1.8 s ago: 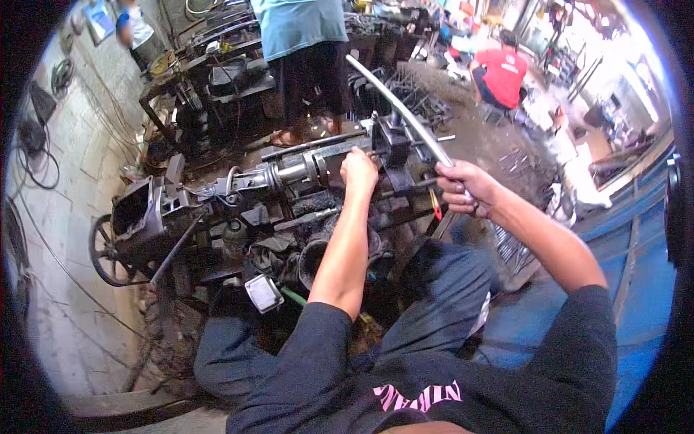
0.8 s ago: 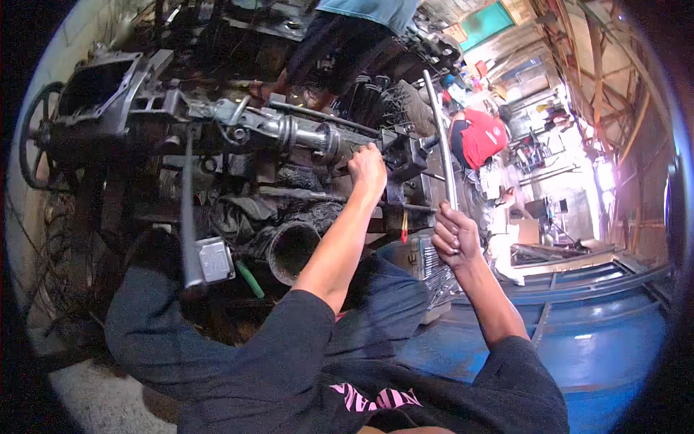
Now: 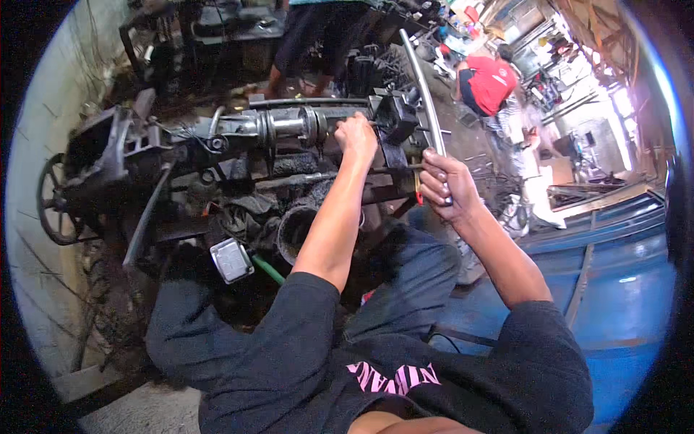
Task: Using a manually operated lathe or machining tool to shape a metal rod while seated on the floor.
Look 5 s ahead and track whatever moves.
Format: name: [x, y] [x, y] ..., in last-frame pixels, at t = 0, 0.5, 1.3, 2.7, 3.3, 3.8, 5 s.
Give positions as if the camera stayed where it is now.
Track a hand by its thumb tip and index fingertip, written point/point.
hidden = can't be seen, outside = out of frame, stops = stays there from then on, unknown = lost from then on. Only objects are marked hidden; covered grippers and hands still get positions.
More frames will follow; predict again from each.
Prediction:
long silver handle bar: [427, 102] [414, 114] [415, 113] [391, 113] [418, 117] [417, 106] [425, 119]
brush with red-tipped yellow handle: [419, 190] [419, 190] [419, 190] [415, 177] hidden hidden [407, 180]
left hand: [363, 125]/[356, 124] [363, 136]/[343, 120] [391, 44]/[372, 44] [286, 158]/[285, 141] [233, 249]/[220, 237] [239, 248]/[226, 241] [229, 234]/[211, 226]
right hand: [425, 153]/[434, 162] [436, 153]/[418, 155] [427, 157]/[420, 167] [424, 191]/[418, 194] [433, 161]/[408, 163] [400, 147]/[402, 148] [415, 193]/[419, 192]

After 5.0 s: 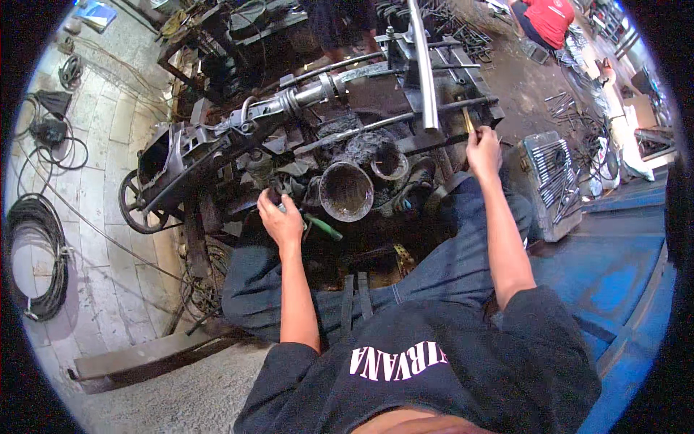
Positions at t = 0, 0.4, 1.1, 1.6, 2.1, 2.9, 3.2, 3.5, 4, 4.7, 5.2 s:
long silver handle bar: [423, 52] [423, 52] [423, 52] [423, 52] [423, 52] [423, 52] [423, 52] [423, 52] [423, 52] [427, 42] [427, 27]
brush with red-tipped yellow handle: [468, 122] [476, 134] [402, 77] [407, 85] [388, 81] [405, 70] [389, 93] [447, 133] [472, 114] [478, 126] [478, 126]
left hand: [286, 195]/[269, 191] [295, 197]/[277, 191] [297, 194]/[282, 188] [298, 193]/[284, 187] [296, 193]/[283, 187] [294, 196]/[284, 189] [293, 197]/[283, 191] [291, 199]/[280, 193] [291, 198]/[280, 192] [293, 198]/[282, 192] [295, 195]/[275, 186]
right hand: [473, 133]/[479, 132] [474, 143]/[483, 139] [408, 89]/[406, 76] [408, 94]/[409, 84] [397, 90]/[398, 81] [397, 86]/[396, 78] [402, 104]/[403, 95] [462, 144]/[459, 136] [466, 128]/[480, 111] [422, 88]/[418, 62] [362, 200]/[361, 197]

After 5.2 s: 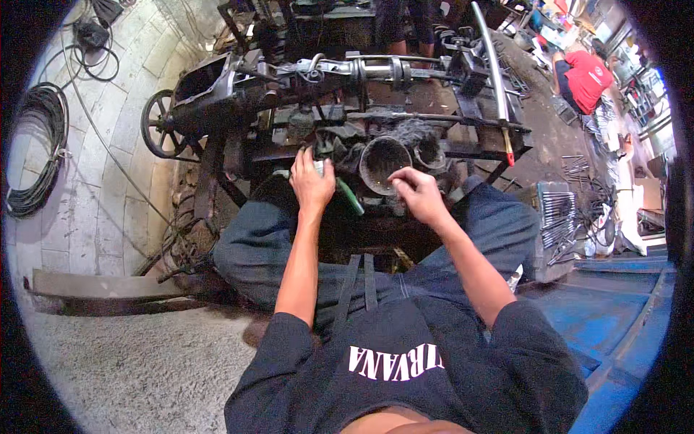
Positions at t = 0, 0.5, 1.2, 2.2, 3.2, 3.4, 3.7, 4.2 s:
dark grey rag: [339, 145] [339, 145] [306, 139] [180, 116] [179, 115] [178, 117] [180, 112] [180, 120]
dark gear lever: [264, 78] [264, 78] [194, 37] [231, 49] [192, 61] [192, 65] [208, 49] [192, 62]
left hand: [327, 161]/[309, 147] [336, 165]/[322, 150] [297, 156]/[286, 145] [158, 93]/[149, 108] stops
right hand: [397, 179]/[395, 178] [276, 90]/[268, 52] outside outside/[269, 15] [142, 21]/[148, 27] [137, 29]/[145, 36] [150, 13]/[155, 20] [143, 19]/[150, 30]

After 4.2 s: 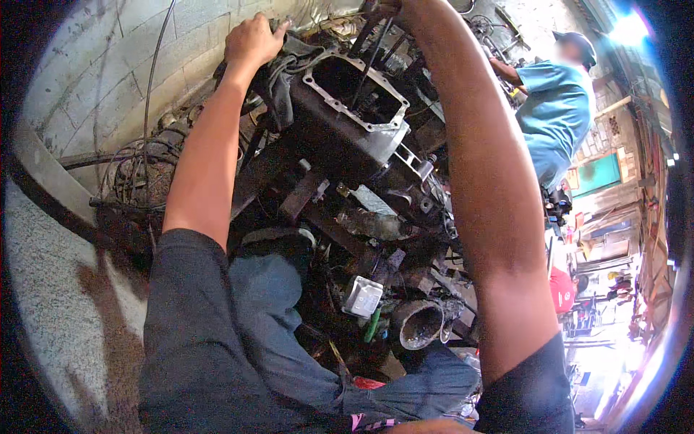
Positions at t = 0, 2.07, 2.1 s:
dark grey rag: [280, 79] [354, 277] [354, 277]
dark gear lever: [373, 52] [513, 260] [509, 261]
spoked pulley wheel: [255, 65] [447, 185] [447, 185]
left hand: [292, 23]/[266, 23] [357, 311]/[382, 289] [358, 312]/[383, 289]
right hand: outside [572, 244]/[530, 252] [568, 242]/[524, 252]

